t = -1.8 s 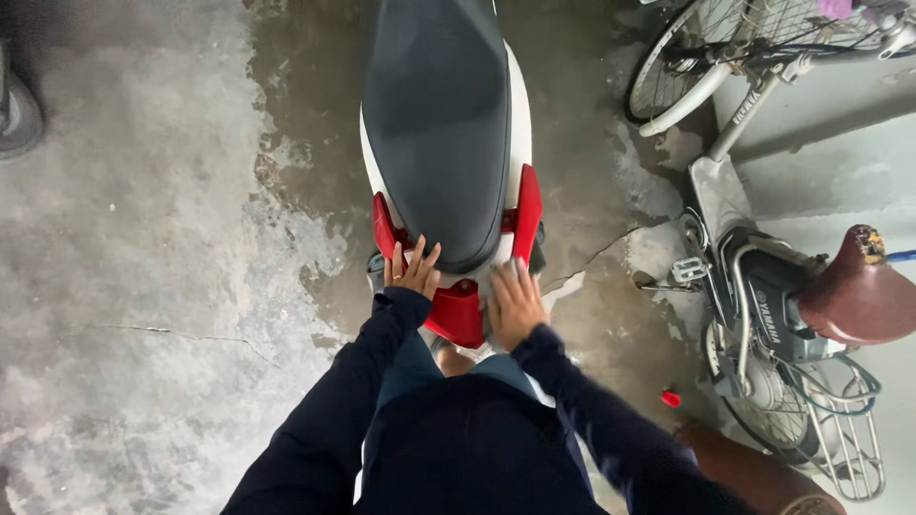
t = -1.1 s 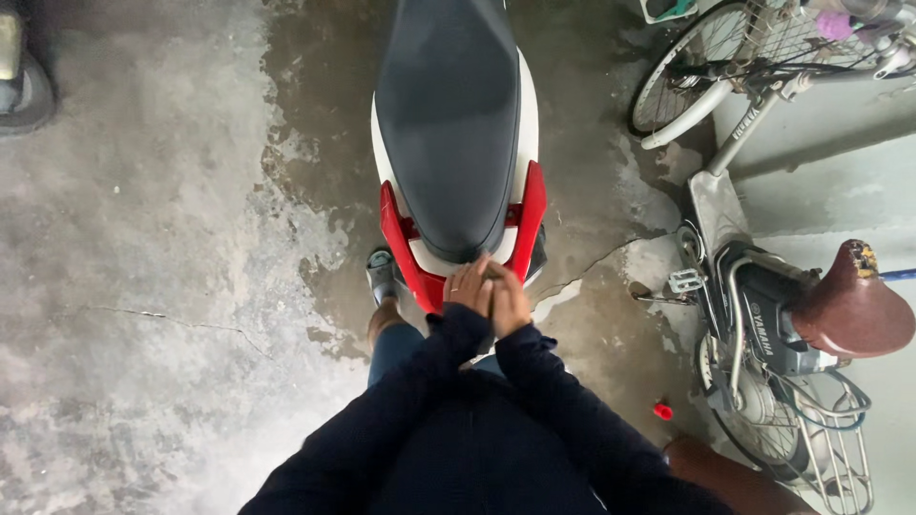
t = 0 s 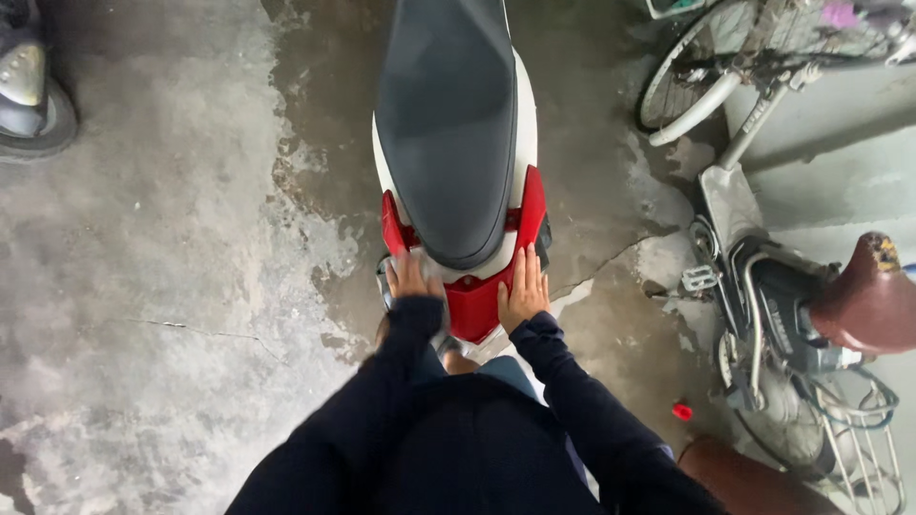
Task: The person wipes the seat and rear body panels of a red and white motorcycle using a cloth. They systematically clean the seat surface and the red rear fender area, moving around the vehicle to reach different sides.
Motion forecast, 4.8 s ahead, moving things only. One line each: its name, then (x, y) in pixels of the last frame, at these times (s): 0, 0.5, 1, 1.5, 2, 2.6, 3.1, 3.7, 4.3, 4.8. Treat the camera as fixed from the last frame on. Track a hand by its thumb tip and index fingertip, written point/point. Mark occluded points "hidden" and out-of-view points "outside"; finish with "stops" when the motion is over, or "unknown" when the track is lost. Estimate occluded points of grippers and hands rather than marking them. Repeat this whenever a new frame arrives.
gray cloth: (417, 267) (402, 234) (402, 240) (468, 277) (512, 259) (534, 191) (533, 214) (533, 198) (515, 267) (501, 289)
left hand: (432, 280)/(420, 252) (418, 247)/(405, 218) (417, 253)/(410, 220) (487, 288)/(483, 263) (481, 246)/(497, 226) (455, 247)/(458, 217) (451, 247)/(455, 222) (451, 246)/(455, 222) (444, 237)/(461, 213) (459, 205)/(488, 187)
right hand: (499, 285)/(520, 248) (502, 284)/(523, 248) (501, 287)/(522, 251) (527, 285)/(533, 259) (482, 288)/(495, 255) (511, 211)/(521, 181) (508, 238)/(517, 208) (514, 223)/(521, 191) (483, 288)/(504, 257) (461, 289)/(499, 276)

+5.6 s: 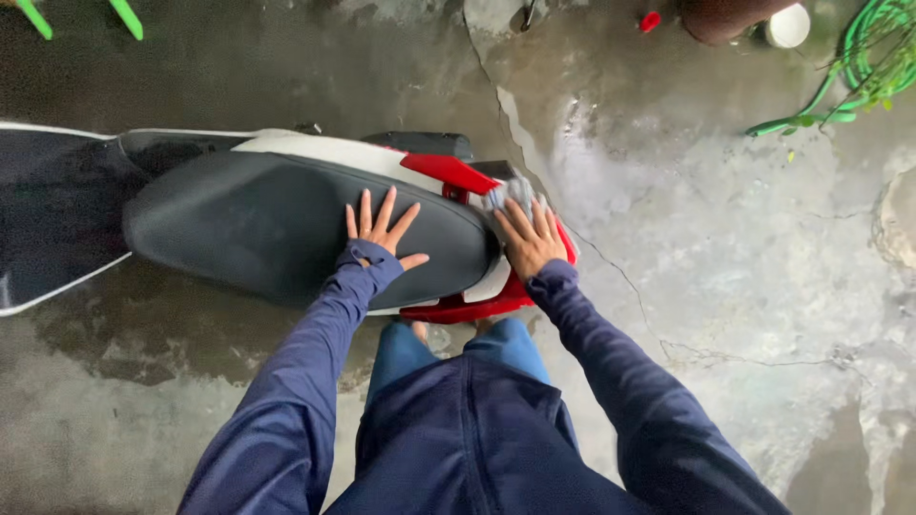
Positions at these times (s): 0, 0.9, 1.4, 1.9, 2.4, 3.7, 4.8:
gray cloth: (511, 203) (433, 165) (452, 171) (539, 244) (524, 272) (443, 311) (530, 241)
right hand: (508, 241)/(495, 211) (429, 197)/(408, 169) (458, 208)/(437, 179) (514, 263)/(530, 230) (502, 292)/(524, 263) (426, 315)/(457, 301) (514, 269)/(522, 229)

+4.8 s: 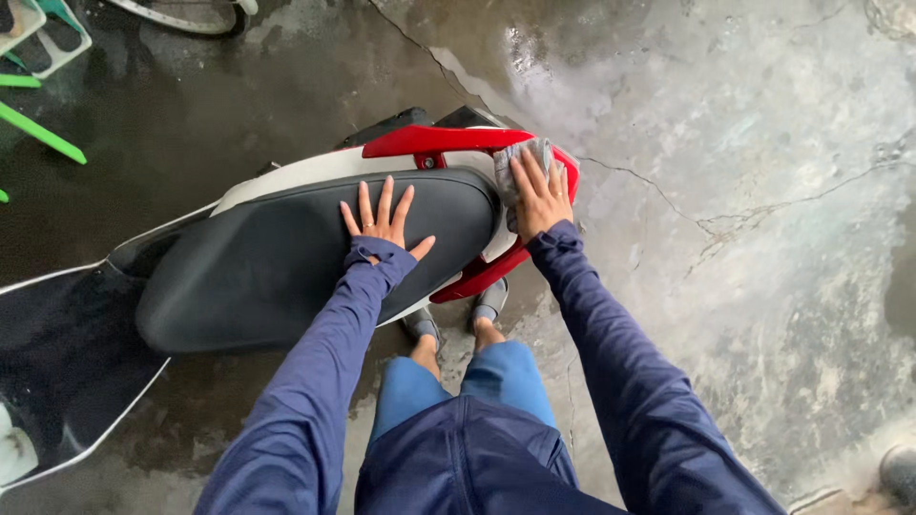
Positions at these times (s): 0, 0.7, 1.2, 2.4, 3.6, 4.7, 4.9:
gray cloth: (524, 167) (468, 135) (437, 134) (430, 136) (512, 144) (476, 138) (423, 134)
left hand: (432, 240)/(411, 187) (471, 138)/(474, 104) (460, 154)/(456, 119) (452, 145)/(444, 114) (537, 176)/(544, 153) (501, 164)/(510, 132) (438, 149)/(434, 115)
right hand: (521, 203)/(510, 160) (537, 199)/(564, 158) (533, 208)/(562, 160) (541, 216)/(569, 159) (553, 222)/(575, 176) (552, 231)/(578, 175) (555, 230)/(577, 174)

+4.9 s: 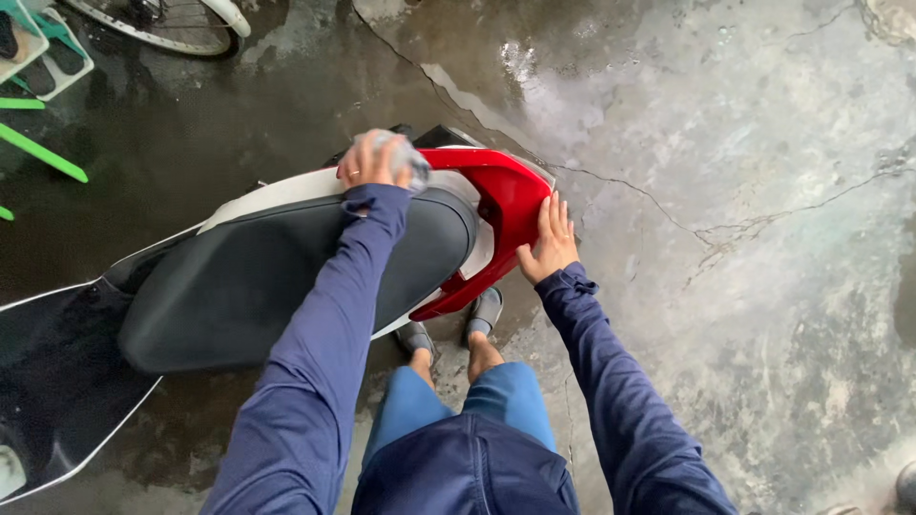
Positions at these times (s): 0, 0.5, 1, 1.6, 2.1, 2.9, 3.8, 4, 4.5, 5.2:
gray cloth: (391, 157) (384, 153) (461, 164) (453, 160) (393, 153) (536, 202) (513, 199) (498, 245) (440, 311) (523, 207)
left hand: (407, 171)/(400, 138) (400, 152)/(384, 132) (487, 181)/(484, 163) (474, 171)/(477, 144) (411, 158)/(397, 127) (501, 196)/(492, 152) (409, 261)/(401, 215) stops
right hand: (524, 251)/(545, 195) (524, 249)/(547, 192) (522, 252)/(544, 194) (529, 251)/(541, 197) (524, 248)/(544, 192) (488, 206)/(490, 162) (500, 214)/(506, 185) (482, 261)/(480, 236) (429, 325)/(414, 309) (506, 217)/(506, 196)

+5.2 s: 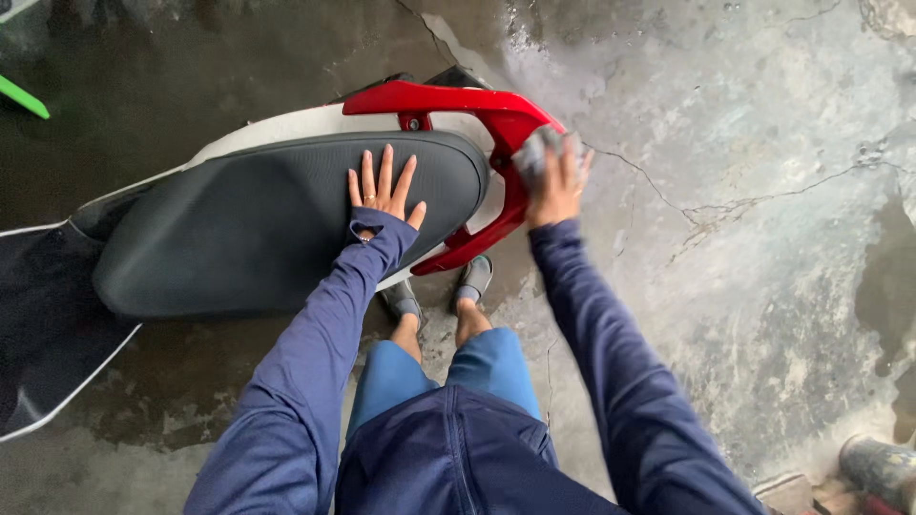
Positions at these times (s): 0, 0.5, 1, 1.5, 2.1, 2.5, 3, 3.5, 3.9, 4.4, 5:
gray cloth: (547, 157) (518, 193) (524, 185) (450, 269) (531, 187) (535, 139) (499, 131) (415, 89) (386, 89) (373, 98) (484, 118)
right hand: (528, 167)/(531, 144) (505, 210)/(505, 183) (513, 203)/(518, 176) (441, 269)/(429, 259) (515, 207)/(517, 184) (529, 161)/(538, 127) (498, 151)/(481, 122) (414, 101)/(396, 85) (377, 96)/(370, 91) (361, 117)/(347, 103) (479, 138)/(474, 110)

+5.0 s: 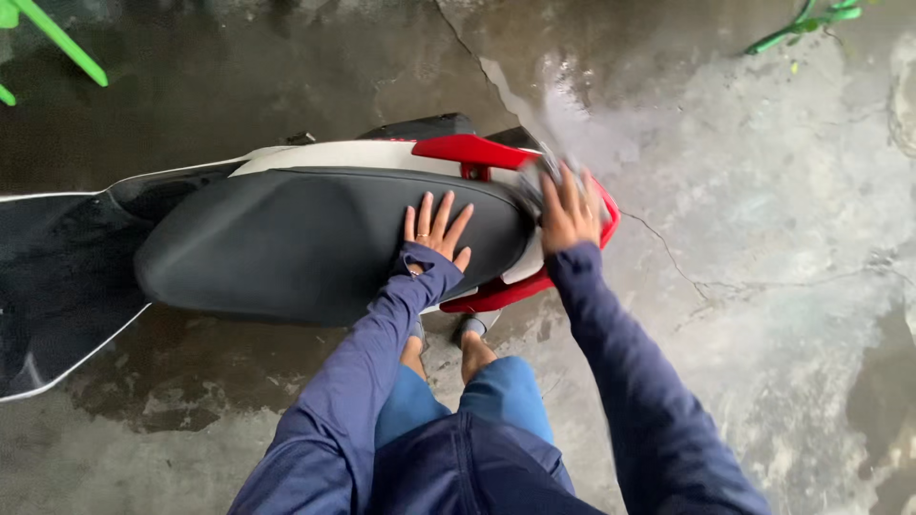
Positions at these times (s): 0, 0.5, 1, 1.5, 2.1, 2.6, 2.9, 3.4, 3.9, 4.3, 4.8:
gray cloth: (550, 185) (568, 225) (586, 235) (512, 289) (485, 306) (574, 249) (584, 221) (564, 187) (521, 160) (488, 151) (466, 149)
right hand: (540, 202)/(542, 176) (556, 245)/(556, 216) (577, 248)/(586, 223) (513, 297)/(514, 276) (482, 328)/(477, 310) (565, 260)/(571, 240) (583, 233)/(593, 207) (551, 202)/(549, 174) (514, 172)/(510, 150) (480, 161)/(474, 143) (456, 152)/(449, 138)

